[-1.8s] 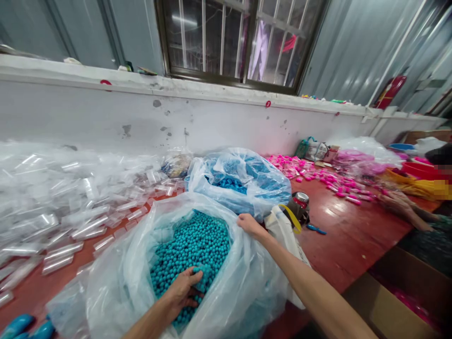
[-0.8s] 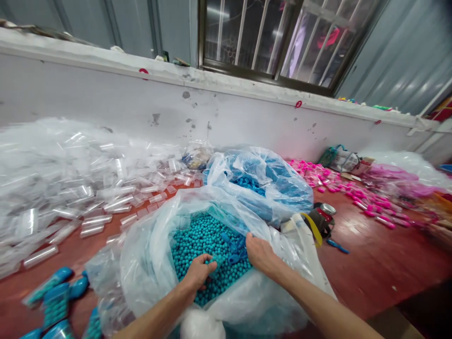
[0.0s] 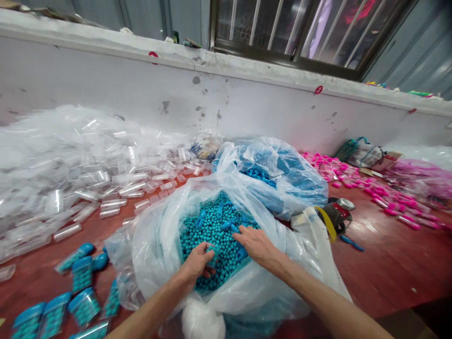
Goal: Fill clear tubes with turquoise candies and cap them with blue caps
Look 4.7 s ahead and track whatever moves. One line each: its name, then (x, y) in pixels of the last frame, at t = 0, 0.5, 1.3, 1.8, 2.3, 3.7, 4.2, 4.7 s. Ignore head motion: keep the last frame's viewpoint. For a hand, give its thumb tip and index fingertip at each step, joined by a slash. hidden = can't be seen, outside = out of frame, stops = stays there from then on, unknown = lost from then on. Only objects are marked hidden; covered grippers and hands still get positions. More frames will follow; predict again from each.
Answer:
clear tube for candies: (211, 256) (211, 257) (215, 259) (215, 260) (213, 256) (188, 252) (58, 286) (58, 286)
blue cap: (235, 230) (216, 246) (219, 248) (221, 251) (216, 243) (193, 242) (77, 276) (77, 276)
left hand: (218, 249)/(213, 251) (217, 250)/(215, 251) (223, 254)/(221, 240) (223, 258)/(224, 238) (218, 248)/(218, 240) (193, 245)/(193, 236) (168, 257)/(178, 251) (199, 228)/(198, 223)
right hand: (242, 239)/(239, 242) (221, 246)/(218, 247) (222, 247)/(230, 249) (226, 251)/(232, 253) (222, 241)/(227, 243) (203, 271)/(210, 228) (177, 236)/(174, 235) (203, 233)/(198, 231)

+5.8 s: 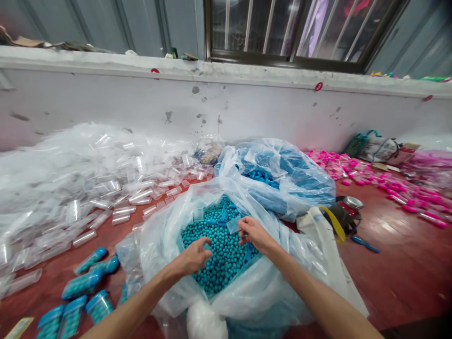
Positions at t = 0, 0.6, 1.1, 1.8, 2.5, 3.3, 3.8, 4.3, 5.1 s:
clear tube for candies: (203, 250) hidden hidden (214, 254) (220, 252) (219, 265) (209, 260) (215, 262) (212, 273)
blue cap: hidden hidden hidden (230, 241) (225, 241) (225, 255) (213, 251) (215, 248) (209, 257)
clear tube for candies: (234, 225) (193, 230) stops
left hand: (209, 250)/(212, 241) (212, 259)/(214, 259) unknown
right hand: (236, 224)/(238, 227) (246, 234)/(244, 231) (243, 229)/(238, 227) (239, 240)/(237, 241) (232, 246)/(233, 258) (234, 259)/(239, 271) (224, 241)/(221, 237) (209, 289)/(212, 242) (210, 289)/(204, 248)

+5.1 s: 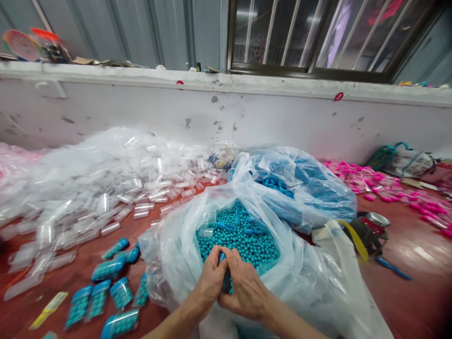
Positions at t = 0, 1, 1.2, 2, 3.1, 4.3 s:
clear tube for candies: (225, 274) (126, 272) stops
blue cap: (222, 258) (137, 266) stops
clear tube for candies: (206, 232) (203, 234) (217, 242) hidden (227, 246) (227, 263)
blue cap: hidden hidden hidden hidden (234, 237) (231, 251)
left hand: (233, 256)/(230, 258) (190, 245)/(199, 233) (207, 252)/(217, 240) unknown
right hand: (224, 290)/(219, 249) (209, 238)/(205, 236) (217, 251)/(213, 247) (244, 253)/(238, 248) (235, 241)/(229, 238) (243, 261)/(231, 255)

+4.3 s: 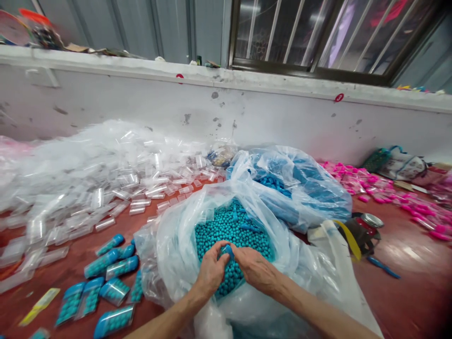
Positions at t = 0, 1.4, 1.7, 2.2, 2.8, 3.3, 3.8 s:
clear tube for candies: (223, 261) (220, 266) (225, 269) (161, 248) hidden hidden hidden
blue cap: (227, 250) (219, 249) (223, 254) (170, 239) hidden hidden hidden
left hand: (228, 252)/(230, 244) (225, 253)/(222, 243) (228, 252)/(227, 250) (171, 240)/(171, 234) (201, 230)/(208, 222) (204, 216)/(205, 212) unknown
right hand: (239, 259)/(228, 253) (219, 286)/(220, 242) (217, 283)/(220, 247) (223, 271)/(221, 240) (208, 225)/(204, 213) (221, 209)/(218, 205) (235, 221)/(231, 219)

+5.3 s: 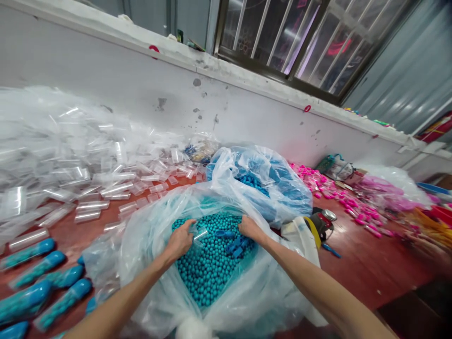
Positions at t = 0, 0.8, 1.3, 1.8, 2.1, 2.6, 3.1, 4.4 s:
clear tube for candies: (201, 234) (202, 247) (214, 249) (225, 251) (221, 247) (218, 244) (205, 275) (214, 253)
blue cap: hidden hidden hidden hidden hidden hidden (231, 235) (220, 242)
left hand: (190, 234)/(196, 222) (195, 271)/(206, 261) (202, 272)/(203, 274) (237, 240)/(230, 244) (231, 243)/(223, 245) (224, 239)/(216, 235) (211, 278)/(213, 270) (223, 249)/(218, 248)
right hand: (237, 223)/(237, 223) (212, 266)/(210, 264) (225, 243)/(226, 239) (240, 234)/(238, 234) (235, 237)/(232, 235) (231, 241)/(229, 236) (230, 237)/(228, 238) (228, 243)/(219, 244)

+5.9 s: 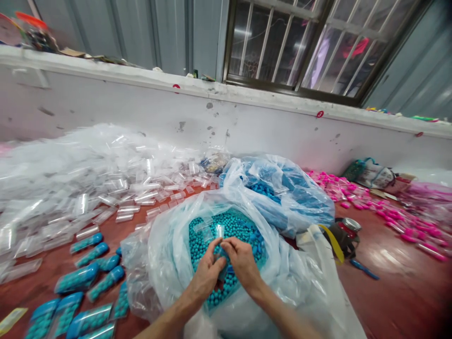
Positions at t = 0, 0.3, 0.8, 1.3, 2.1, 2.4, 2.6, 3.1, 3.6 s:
clear tube for candies: (220, 261) (219, 266) (220, 274) (174, 279) (80, 291) stops
blue cap: (220, 249) (218, 252) (218, 259) (171, 272) (56, 305) stops
clear tube for candies: hidden hidden hidden (202, 270) (215, 257) (225, 255) (232, 251) (227, 243) (225, 248)
blue cap: hidden hidden hidden (232, 266) (238, 255) (247, 255) (244, 251) (242, 234) (231, 239)
left hand: (228, 256)/(223, 241) (225, 256)/(224, 243) (226, 259)/(224, 255) (139, 249)/(144, 237) (217, 261)/(216, 257) (226, 255)/(225, 255) (240, 244)/(237, 245) (237, 240)/(232, 243) (235, 243)/(231, 237)
right hand: (225, 242)/(221, 243) (214, 292)/(218, 244) (210, 286)/(214, 249) (230, 256)/(227, 253) (240, 257)/(240, 259) (251, 258)/(253, 263) (247, 254)/(247, 253) (244, 240)/(240, 235) (237, 240)/(232, 248)

